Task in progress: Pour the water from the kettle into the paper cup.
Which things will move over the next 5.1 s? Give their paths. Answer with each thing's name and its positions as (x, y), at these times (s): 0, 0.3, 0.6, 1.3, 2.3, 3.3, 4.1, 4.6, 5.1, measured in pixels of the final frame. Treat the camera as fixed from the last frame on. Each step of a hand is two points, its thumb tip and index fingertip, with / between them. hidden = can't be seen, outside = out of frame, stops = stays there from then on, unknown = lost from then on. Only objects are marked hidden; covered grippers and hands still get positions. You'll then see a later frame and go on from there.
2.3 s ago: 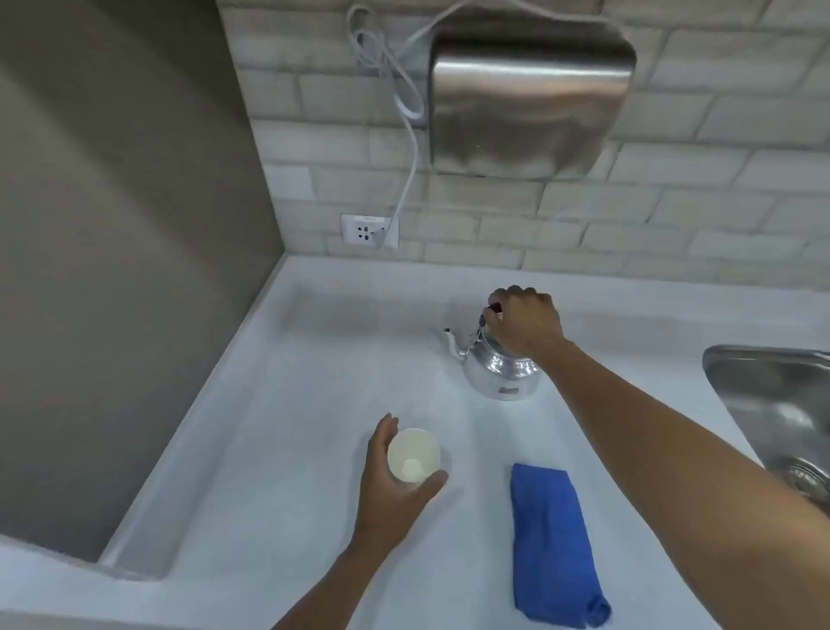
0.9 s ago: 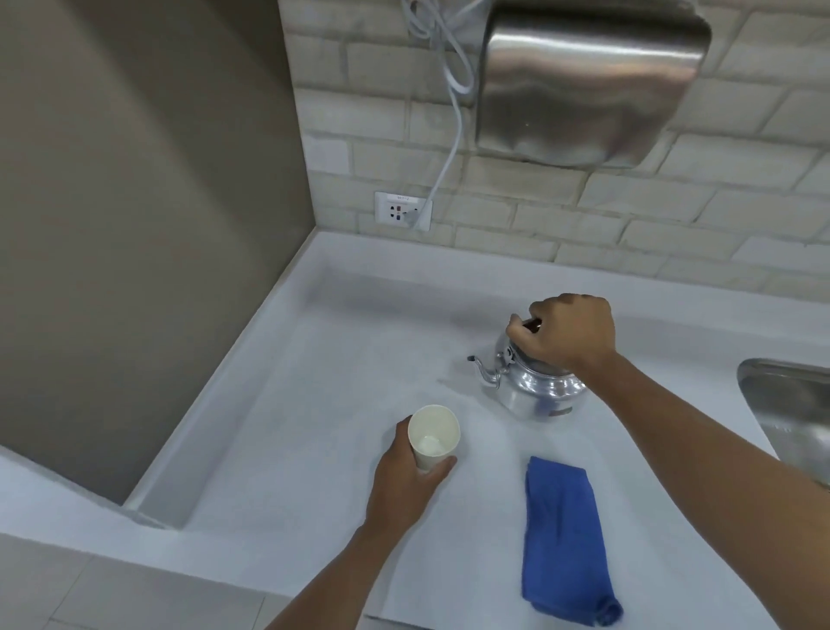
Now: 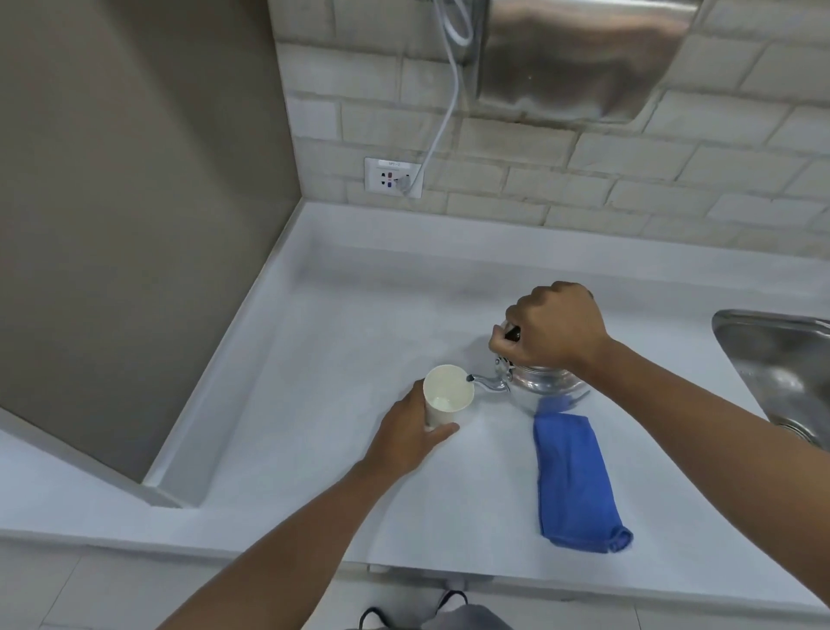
right hand: (505, 323)/(539, 334) (502, 323)/(538, 332) (501, 321)/(537, 328) (497, 320)/(534, 327) (492, 320)/(532, 327) stops

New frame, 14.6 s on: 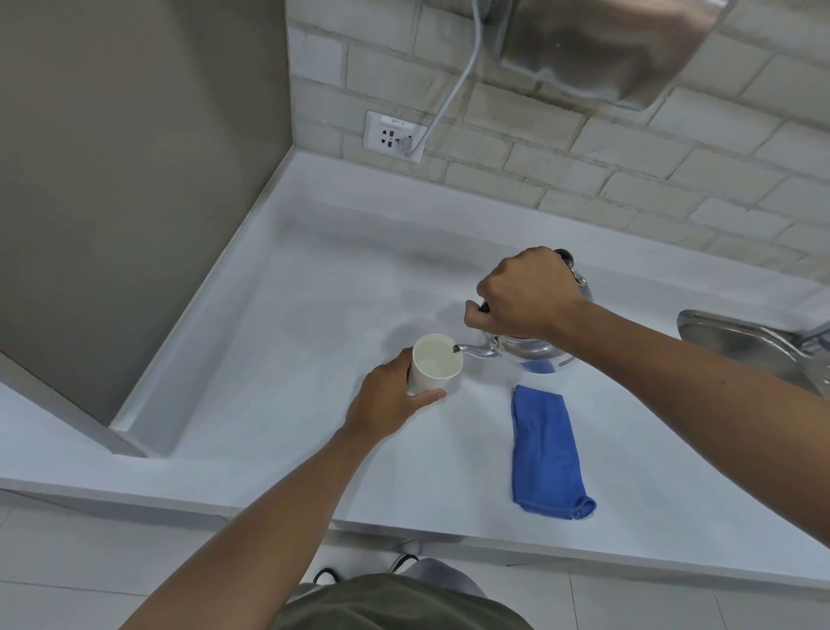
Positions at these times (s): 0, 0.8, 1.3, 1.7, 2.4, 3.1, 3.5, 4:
silver kettle with black handle: (534, 330) (535, 329) (536, 329) (537, 329) (533, 349) (531, 298) (532, 284) (533, 293)
right hand: (484, 296)/(521, 299) (486, 297)/(523, 298) (484, 297)/(524, 301) (485, 297)/(523, 299) (509, 280)/(549, 292) (533, 228)/(554, 250) (534, 218)/(553, 240) (531, 231)/(556, 248)

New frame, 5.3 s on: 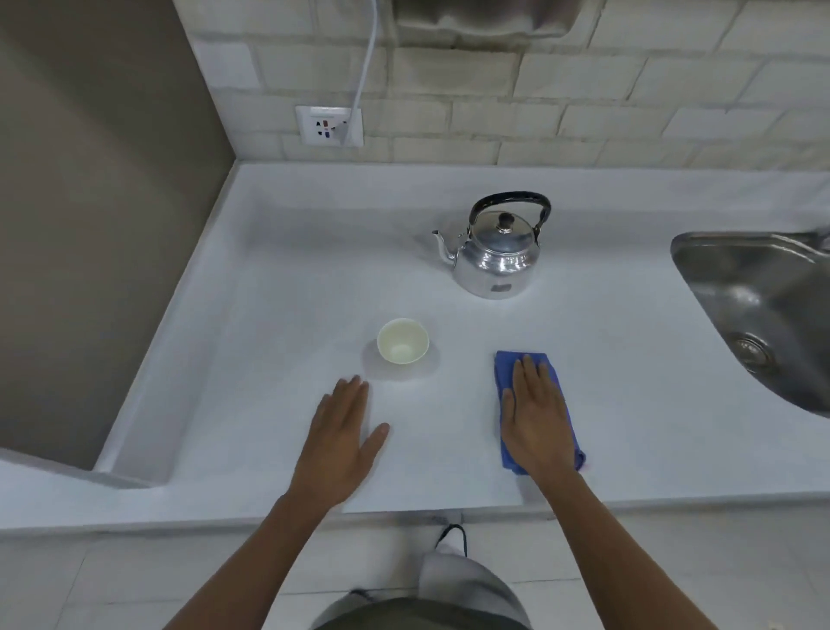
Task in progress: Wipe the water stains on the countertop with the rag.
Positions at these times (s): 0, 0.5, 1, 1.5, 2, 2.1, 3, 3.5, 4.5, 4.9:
blue rag: (534, 412) (521, 441) (511, 433) (523, 418) (536, 415) (501, 415) (521, 381) (528, 356) (513, 348) (503, 373)
left hand: (383, 426)/(361, 387) (386, 440)/(363, 391) (389, 438)/(365, 390) (388, 440)/(364, 398) (405, 439)/(376, 402) (408, 437)/(375, 401) (422, 413)/(374, 381) (424, 411)/(380, 377) stops
right hand: (513, 391)/(526, 372) (496, 427)/(506, 393) (499, 426)/(499, 384) (509, 416)/(513, 370) (519, 411)/(526, 371) (483, 419)/(484, 370) (508, 380)/(506, 341) (515, 353)/(516, 323) (501, 348)/(501, 315) (489, 374)/(477, 339)

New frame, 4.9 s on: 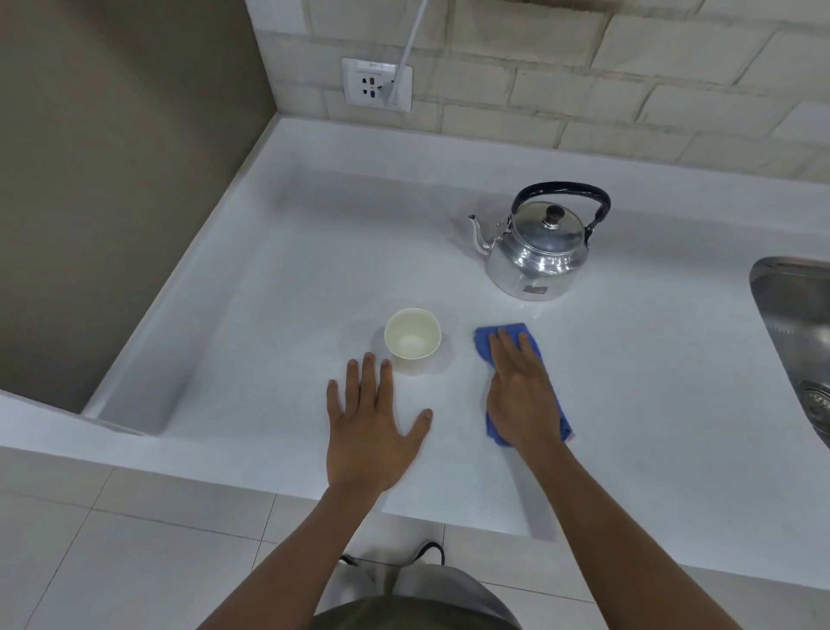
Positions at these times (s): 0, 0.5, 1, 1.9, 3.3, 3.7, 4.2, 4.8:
blue rag: (520, 384) (514, 391) (520, 449) (415, 482) (369, 469) (345, 450) (317, 457) (321, 438)
left hand: (424, 410)/(383, 363) (417, 408)/(380, 365) (404, 417)/(379, 377) (295, 414)/(300, 380) (294, 421)/(286, 371) (280, 412)/(285, 371) (344, 444)/(332, 412) (351, 419)/(345, 379)
right hand: (505, 383)/(499, 343) (501, 389)/(493, 349) (509, 442)/(492, 399) (408, 484)/(404, 434) (353, 480)/(355, 421) (331, 454)/(335, 398) (445, 425)/(453, 395) (462, 394)/(478, 365)

